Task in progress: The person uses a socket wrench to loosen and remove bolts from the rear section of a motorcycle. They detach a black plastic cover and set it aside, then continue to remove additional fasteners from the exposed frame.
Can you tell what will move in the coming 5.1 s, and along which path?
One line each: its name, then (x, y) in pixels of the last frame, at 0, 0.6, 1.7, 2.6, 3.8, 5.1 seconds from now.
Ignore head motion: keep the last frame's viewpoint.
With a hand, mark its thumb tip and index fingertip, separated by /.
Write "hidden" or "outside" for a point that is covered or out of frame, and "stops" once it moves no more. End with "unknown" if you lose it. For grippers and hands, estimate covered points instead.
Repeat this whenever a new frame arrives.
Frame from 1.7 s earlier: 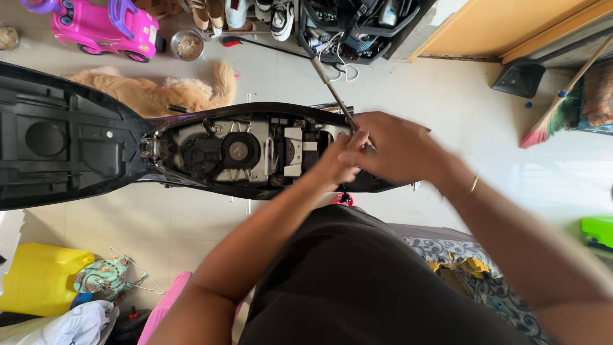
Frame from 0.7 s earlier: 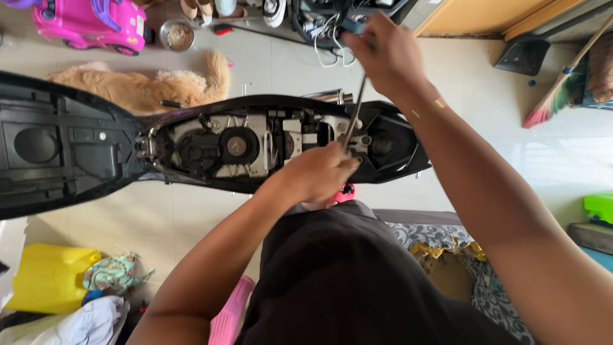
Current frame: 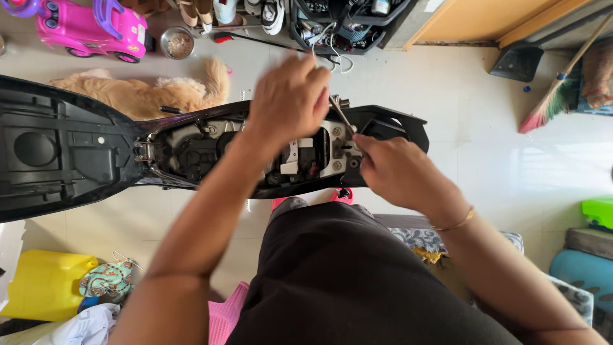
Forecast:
metal T-handle socket wrench: (340, 113) (357, 109) (323, 103) (322, 101) (338, 141) (335, 116)
left hand: (328, 90)/(323, 80) (324, 143)/(296, 154) (359, 120)/(353, 119) (329, 82)/(300, 102) (335, 158)/(316, 160) (351, 141)/(350, 134)
right hand: (365, 160)/(355, 140) (370, 49)/(389, 65) (364, 156)/(374, 103) (406, 115)/(397, 126) (354, 133)/(359, 132) (353, 131)/(341, 134)

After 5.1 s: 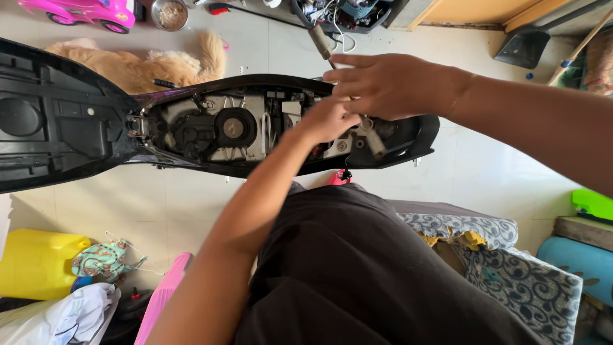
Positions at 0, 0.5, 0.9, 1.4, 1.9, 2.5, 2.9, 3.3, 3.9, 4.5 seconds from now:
metal T-handle socket wrench: (347, 91) (363, 88) (356, 86) (350, 97) (358, 85) (363, 78) (367, 79) (382, 84) (378, 93) (364, 106)
left hand: (361, 119)/(361, 111) (368, 111)/(366, 105) (364, 110)/(364, 107) (367, 112)/(369, 101) (368, 112)/(365, 101) (238, 128)/(232, 118) (255, 122)/(244, 108) (367, 110)/(369, 94) (365, 115)/(361, 107) (363, 109)/(360, 99)
right hand: (368, 105)/(355, 109) (372, 101)/(371, 101) (373, 111)/(386, 102) (348, 106)/(358, 98) (368, 96)/(373, 92) (361, 84)/(367, 100) (362, 94)/(369, 100) (358, 117)/(365, 97) (370, 90)/(371, 89) (370, 113)/(367, 115)

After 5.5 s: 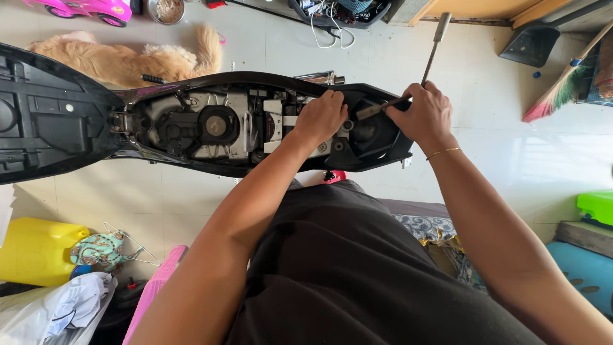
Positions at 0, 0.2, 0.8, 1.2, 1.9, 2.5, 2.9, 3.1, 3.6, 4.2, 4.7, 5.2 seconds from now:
metal T-handle socket wrench: (420, 93) (417, 93) (419, 99) (418, 94) (414, 112) (402, 128) (358, 127) (338, 128) (323, 138) (320, 136) (399, 129) (485, 41)
black U-shaped grab rail cover: (395, 127) (395, 127) (400, 125) (397, 121) (389, 136) (366, 145) (314, 146) (290, 147) (267, 151) (248, 137) (330, 110) (453, 3)
small metal bolt: hidden hidden hidden (328, 95) (330, 103) (272, 123) (193, 130) (200, 119) hidden hidden hidden hidden
left hand: (346, 107)/(336, 107) (346, 111)/(334, 109) (346, 107)/(336, 104) (342, 93)/(333, 89) (334, 107)/(327, 104) (263, 117)/(269, 114) (199, 133)/(195, 124) (202, 123)/(198, 114) (215, 116)/(216, 110) (219, 136)/(240, 138) (303, 131)/(307, 129) (412, 44)/(394, 41)
right hand: (390, 113)/(407, 103) (392, 111)/(406, 101) (392, 107)/(398, 98) (390, 95)/(389, 95) (385, 117)/(391, 115) (380, 134)/(378, 126) (336, 133)/(337, 125) (314, 133)/(321, 132) (304, 143)/(305, 139) (298, 137)/(302, 128) (387, 110)/(385, 110) (460, 33)/(460, 41)

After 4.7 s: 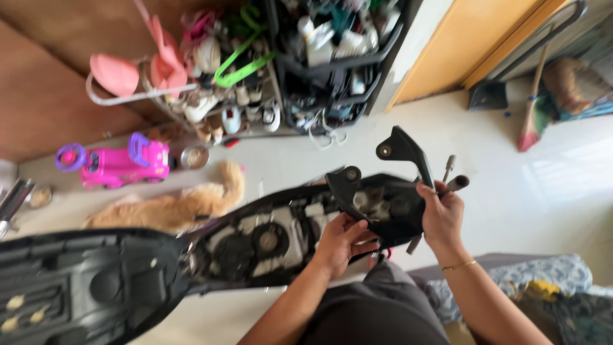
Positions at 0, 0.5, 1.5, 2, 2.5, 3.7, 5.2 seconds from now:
metal T-handle socket wrench: (439, 196) (474, 105) (497, 126) (481, 137) (416, 154) (471, 147) (390, 33)
black U-shaped grab rail cover: (393, 201) (423, 120) (463, 124) (452, 136) (399, 162) (389, 159) (389, 159)
left hand: (363, 222)/(364, 218) (414, 133)/(397, 134) (451, 132)/(421, 124) (483, 150)/(452, 146) (437, 164)/(419, 167) (483, 160)/(471, 164) (436, 101)/(419, 96)
right hand: (422, 186)/(420, 186) (444, 117)/(446, 120) (477, 135)/(475, 142) (465, 142)/(465, 151) (410, 162)/(415, 165) (461, 163)/(459, 160) (384, 34)/(386, 40)

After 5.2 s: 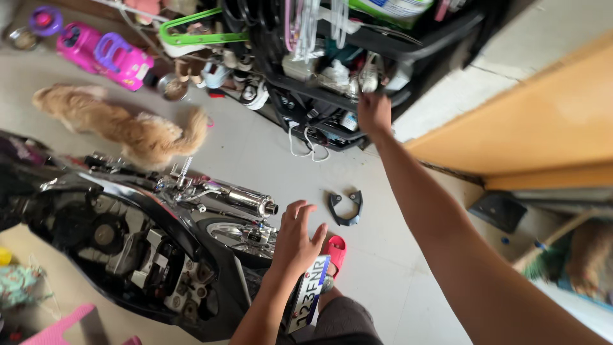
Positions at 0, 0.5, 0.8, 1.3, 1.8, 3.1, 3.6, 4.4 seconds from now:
metal T-handle socket wrench: (364, 98) (343, 74) (333, 62) (323, 67) hidden hidden hidden hidden
left hand: (326, 225)/(313, 206) (302, 236)/(286, 221) (317, 242)/(302, 225) (304, 256)/(290, 237) (180, 282)/(176, 277) (159, 326)/(166, 313) (172, 332)/(177, 318) (182, 335)/(176, 334)
right hand: (361, 93)/(363, 101) (363, 46)/(365, 49) (364, 60)/(367, 61) (324, 139)/(329, 118) (231, 276)/(227, 270) outside (181, 334)/(197, 321) (179, 331)/(187, 320)

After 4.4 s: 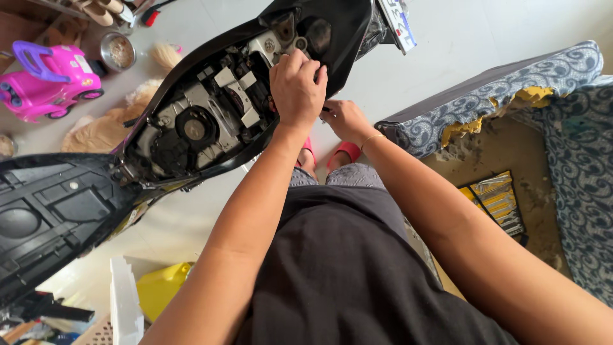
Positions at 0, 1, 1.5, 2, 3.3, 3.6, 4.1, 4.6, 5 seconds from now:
black and red screwdriver: (329, 109) hidden hidden hidden hidden (321, 106) (326, 126) outside outside
small dark screwdriver bit: hidden (278, 98) (187, 139) (185, 149) hidden hidden hidden hidden hidden
left hand: (324, 67)/(318, 67) (278, 102)/(274, 96) (192, 146)/(184, 139) (189, 156)/(190, 150) (279, 28)/(266, 0) (290, 20)/outside (275, 46)/(263, 25) (285, 51)/(293, 42) (296, 34)/(293, 28)
right hand: (321, 114)/(319, 107) (324, 121)/(335, 121) (193, 137)/(190, 135) (189, 152)/(185, 147) (337, 115)/(335, 101) (315, 112)/(316, 103) (322, 128)/(323, 129) outside outside

